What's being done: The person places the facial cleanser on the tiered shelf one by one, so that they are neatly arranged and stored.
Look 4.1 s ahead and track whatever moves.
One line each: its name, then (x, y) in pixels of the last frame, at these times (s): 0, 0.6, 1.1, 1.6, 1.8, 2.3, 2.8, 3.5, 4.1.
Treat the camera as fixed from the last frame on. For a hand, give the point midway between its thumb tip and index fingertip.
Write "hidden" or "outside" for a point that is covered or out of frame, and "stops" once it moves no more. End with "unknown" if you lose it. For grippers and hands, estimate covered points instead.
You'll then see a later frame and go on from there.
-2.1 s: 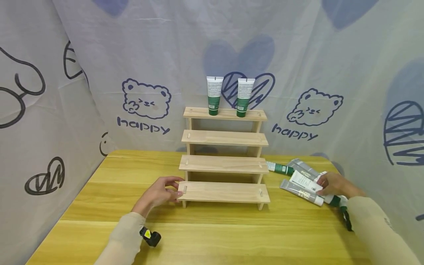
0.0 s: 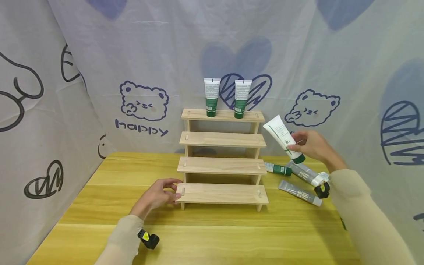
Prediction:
large white cleanser tube with green cap: (284, 139) (266, 129) (251, 123) (240, 118) (235, 117) (229, 118) stops
right hand: (283, 143) (266, 134) (252, 128) (239, 123) (235, 122) (229, 122) (226, 123) (228, 125) (263, 133)

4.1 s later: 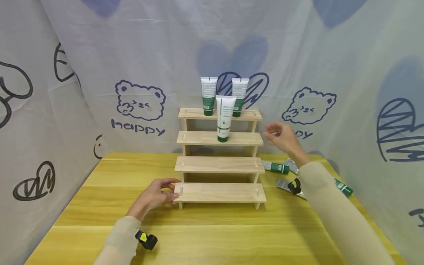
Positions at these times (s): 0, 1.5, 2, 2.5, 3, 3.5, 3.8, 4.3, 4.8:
small white and green cleanser tube: (276, 167) (272, 168) (274, 155) (277, 146) (272, 142) (268, 142) (257, 144) (244, 147) (234, 149)
right hand: (260, 132) (270, 166) (275, 157) (276, 147) (273, 142) (268, 142) (258, 144) (244, 146) (234, 148)

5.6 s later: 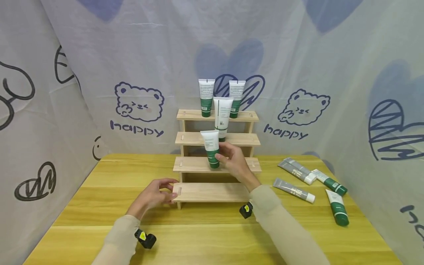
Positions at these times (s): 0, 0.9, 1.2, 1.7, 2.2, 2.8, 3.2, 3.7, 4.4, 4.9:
small white and green cleanser tube: (212, 149) (196, 151) (194, 152) stops
right hand: (214, 149) (199, 150) (196, 151) (195, 151) (195, 150) (207, 150) (235, 148) (270, 152) (316, 180) unknown

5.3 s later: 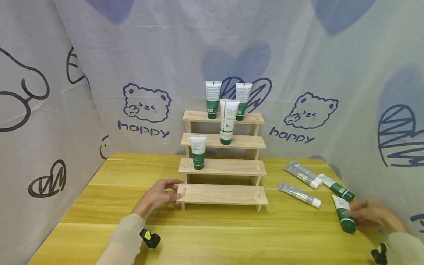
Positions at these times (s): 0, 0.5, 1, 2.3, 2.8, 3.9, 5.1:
small white and green cleanser tube: (343, 213) (340, 214) (337, 214) (296, 168) (283, 161) (261, 155) (237, 153)

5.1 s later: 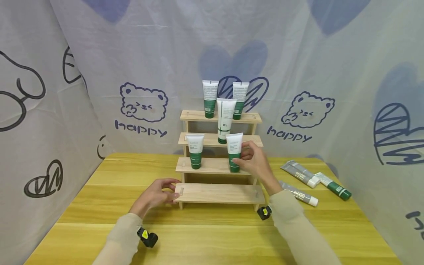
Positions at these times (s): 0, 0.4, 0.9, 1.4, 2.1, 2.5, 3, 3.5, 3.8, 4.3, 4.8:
small white and green cleanser tube: (234, 152) (229, 152) (223, 152) stops
right hand: (234, 153) (227, 152) (222, 152) (221, 153) (223, 154) (222, 155) (239, 153) (290, 158) (311, 166) (325, 180) (328, 186)

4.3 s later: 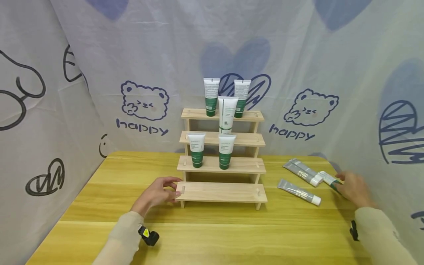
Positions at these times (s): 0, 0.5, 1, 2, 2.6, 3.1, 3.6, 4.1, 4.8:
small white and green cleanser tube: (333, 182) (334, 182) (334, 177) (317, 162) (296, 156) (283, 156) (275, 153) (265, 152) (253, 152)
right hand: (328, 178) (331, 184) (331, 179) (315, 161) (295, 156) (283, 155) (275, 153) (265, 152) (253, 153)

